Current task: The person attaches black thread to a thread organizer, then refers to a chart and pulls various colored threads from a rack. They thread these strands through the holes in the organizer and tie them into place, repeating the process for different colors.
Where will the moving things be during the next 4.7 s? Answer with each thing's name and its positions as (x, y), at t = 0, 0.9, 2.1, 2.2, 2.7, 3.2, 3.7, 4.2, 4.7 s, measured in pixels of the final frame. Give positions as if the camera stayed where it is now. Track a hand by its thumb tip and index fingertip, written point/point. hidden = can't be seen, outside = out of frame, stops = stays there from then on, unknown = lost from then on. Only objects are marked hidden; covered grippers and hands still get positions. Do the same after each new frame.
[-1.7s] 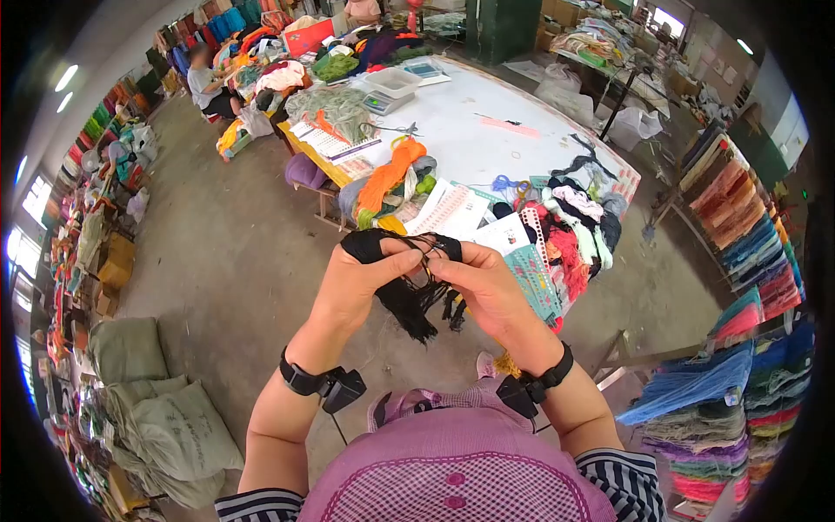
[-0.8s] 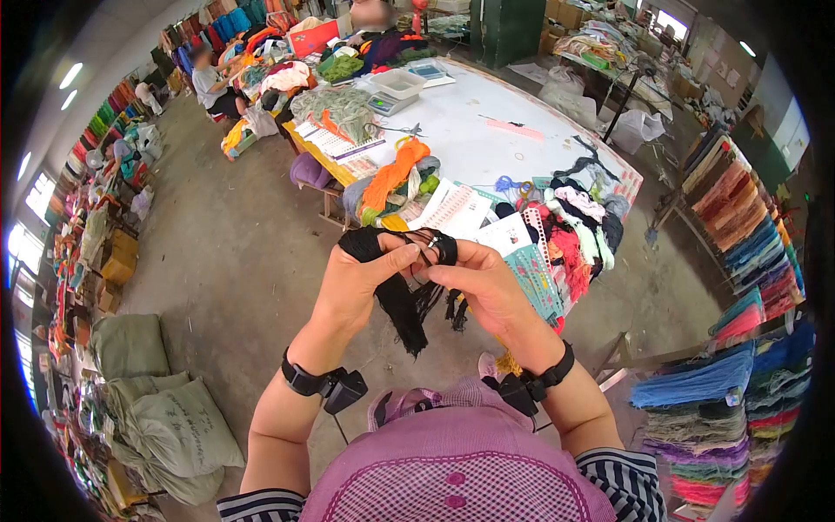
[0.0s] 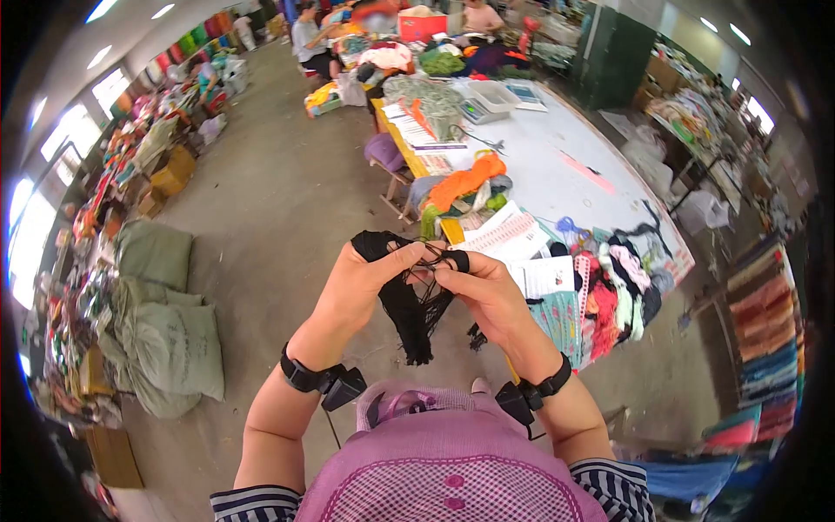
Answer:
large black thread skein: (402, 298) (310, 350) (316, 389) (344, 365) (370, 367) (354, 347) (365, 327) (418, 311) (560, 356)
thin black thread bundle: hidden (430, 285) (357, 369) (345, 388) (352, 369) (347, 363) (315, 335) (440, 325) (516, 304)
left hand: (421, 250)/(432, 247) (180, 387)/(189, 404) (241, 407)/(281, 406) (277, 388)/(323, 401) (312, 387)/(347, 406) (284, 368)/(304, 347) (300, 372)/(298, 362) (316, 309)/(324, 310) (447, 302)/(454, 308)
right hand: (442, 273)/(434, 266) (446, 212)/(452, 216) (333, 364)/(289, 335) (315, 393)/(273, 369) (340, 370)/(329, 368) (349, 384)/(342, 381) (315, 337)/(300, 321) (420, 331)/(418, 333) (586, 326)/(591, 315)

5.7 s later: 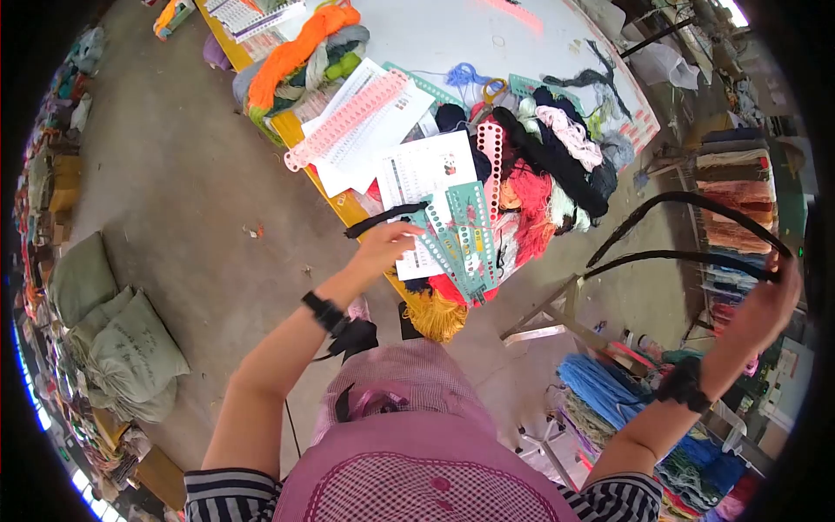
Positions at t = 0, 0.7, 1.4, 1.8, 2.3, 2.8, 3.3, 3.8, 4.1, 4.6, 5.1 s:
thin black thread bundle: (724, 215) (480, 198) (451, 213) (455, 208) (445, 202) (442, 207) (393, 210) (420, 211) (417, 218) (414, 219) (385, 227)
teal thread organizer cards: (462, 241) (467, 229) (449, 237) (451, 236) (446, 232) (450, 234) (445, 231) (441, 230) (438, 233) (439, 235) (430, 238)
left hand: (414, 242)/(421, 235) (456, 202)/(448, 201) (434, 206)/(439, 195) (438, 200)/(445, 196) (412, 197)/(416, 198) (435, 209)/(444, 204) (347, 212)/(354, 201) (409, 203)/(409, 201) (404, 206)/(404, 213) (401, 200)/(407, 212) (361, 228)/(361, 230)
right hand: (780, 265)/(782, 245) (476, 200)/(480, 189) (444, 208)/(448, 197) (443, 207)/(447, 195) (445, 206)/(450, 191) (445, 205)/(448, 187) (439, 203)/(438, 195) (430, 212)/(432, 207) (428, 218)/(423, 210) (427, 211)/(427, 205) (423, 218)/(422, 206)

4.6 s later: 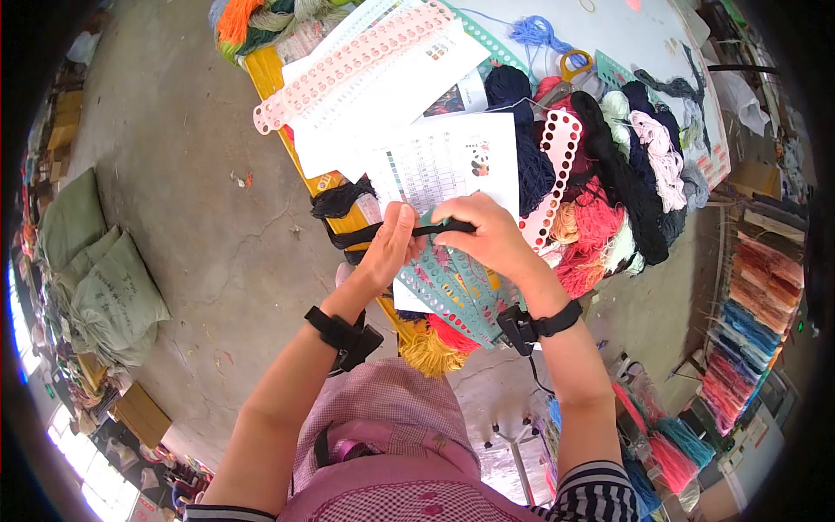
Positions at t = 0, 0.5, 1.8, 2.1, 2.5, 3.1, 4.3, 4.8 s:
thin black thread bundle: (424, 231) (381, 233) (409, 227) (365, 217) (366, 240) (378, 232) outside outside
teal thread organizer cards: (457, 284) (444, 281) (444, 286) (438, 284) (436, 268) (461, 287) outside outside
color chart with panda picture: (441, 176) (441, 176) (441, 176) (441, 176) (441, 176) (441, 176) (514, 451) outside
left hand: (409, 209)/(416, 221) (343, 237)/(344, 238) (405, 235)/(400, 227) (324, 233)/(324, 224) (397, 292)/(397, 292) (421, 274)/(422, 280) (486, 487)/(507, 479) outside
right hand: (446, 233)/(448, 225) (438, 239)/(439, 222) (438, 241)/(434, 224) (438, 242)/(436, 217) (467, 281)/(489, 242) (474, 316)/(478, 290) outside outside

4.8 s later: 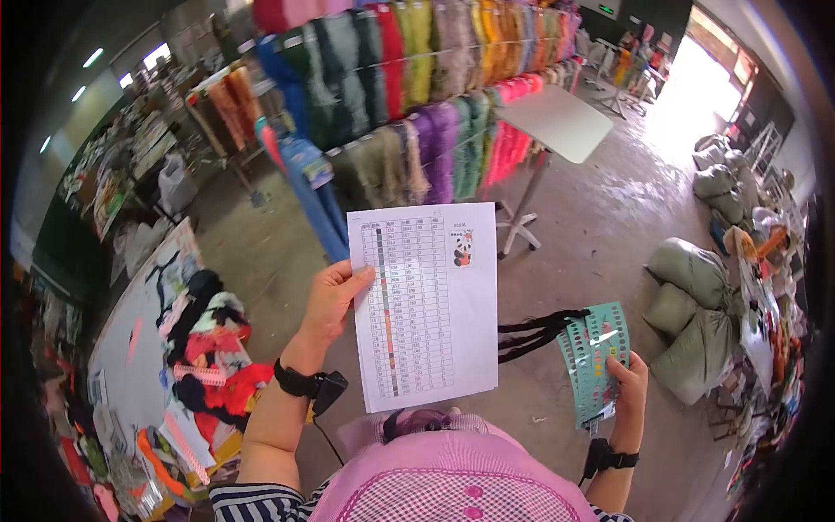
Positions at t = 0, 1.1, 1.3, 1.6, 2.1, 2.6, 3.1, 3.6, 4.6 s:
thin black thread bundle: (535, 326) (682, 211) (685, 154) (659, 70) (596, 55) (556, 97) stops
teal thread organizer cards: (596, 361) (712, 217) (706, 158) (687, 82) (600, 67) (570, 111) stops
color chart with panda picture: (425, 303) (601, 158) (611, 147) (600, 126) (572, 107) (571, 118) (582, 98) stops
left hand: (364, 271)/(373, 267) (580, 130)/(582, 132) (590, 123)/(589, 125) (577, 113)/(576, 114) (552, 115)/(548, 112) (554, 140)/(537, 133) (567, 131)/(555, 125) (582, 128)/(574, 125) (601, 126)/(596, 127)
right hand: (605, 361)/(604, 355) (722, 211)/(724, 211) (716, 157)/(717, 156) (703, 93)/(700, 89) (614, 68)/(609, 66) (574, 103)/(568, 105) (570, 63)/(565, 61) (553, 17)/(550, 13) (556, 20)/(556, 20)

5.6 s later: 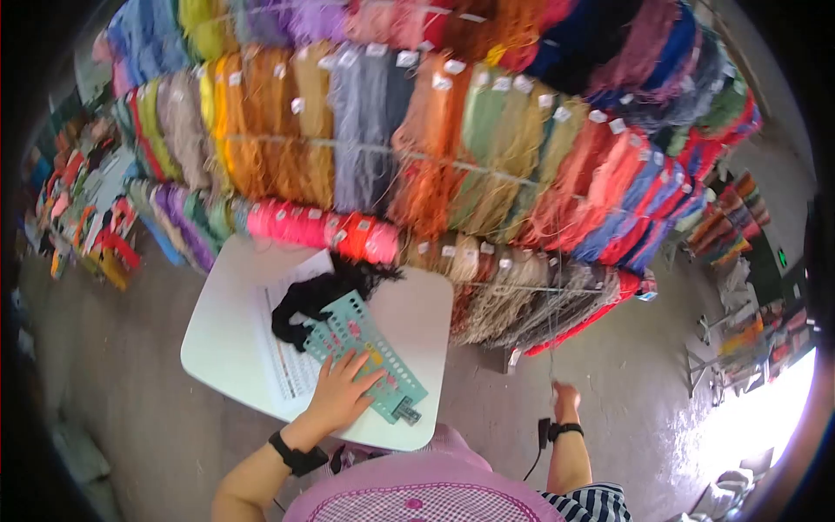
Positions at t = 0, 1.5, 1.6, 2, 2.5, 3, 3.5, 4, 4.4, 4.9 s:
teal thread organizer cards: (365, 355) (382, 372) stops
dark green thread strand: (553, 342) (306, 347) (321, 339) (274, 367) (282, 374) stops
dark green thread strand: hidden hidden hidden hidden hidden hidden (543, 130) (546, 141) (564, 349) (421, 313)
left hand: (371, 399)/(382, 373) (286, 351)/(296, 344) (316, 355)/(326, 354) (224, 379)/(227, 393) (195, 392)/(196, 388) (235, 365)/(239, 362) (232, 377)/(238, 375) (237, 374)/(243, 372) (250, 352)/(257, 351) (314, 349)/(324, 348)
right hand: (553, 380)/(557, 380) (333, 358)/(330, 335) (334, 356)/(330, 325) (335, 358)/(332, 326) (525, 159)/(526, 154) (558, 133)/(560, 130) (552, 125)/(554, 124) (566, 125)/(561, 125) (568, 370)/(569, 372) (422, 316)/(422, 311)

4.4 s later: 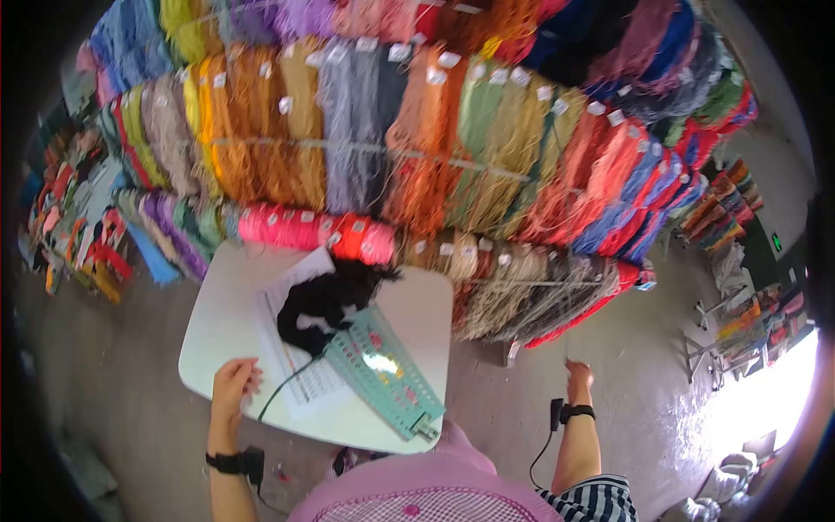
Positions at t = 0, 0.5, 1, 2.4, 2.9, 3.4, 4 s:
dark green thread strand: (565, 342) (423, 314) (359, 341) (349, 333) (245, 382) (260, 376) (263, 378)
left hand: (249, 364)/(255, 362) (314, 358)/(324, 356) (331, 346)/(334, 341) (335, 345)/(340, 340) (178, 401)/(187, 408) (194, 390)/(198, 387) (207, 370)/(214, 363)
right hand: (570, 363)/(571, 365) (423, 318)/(423, 313) (343, 345)/(346, 333) (342, 357)/(339, 314) (342, 359)/(338, 314) (559, 132)/(561, 126) (573, 127)/(570, 127)

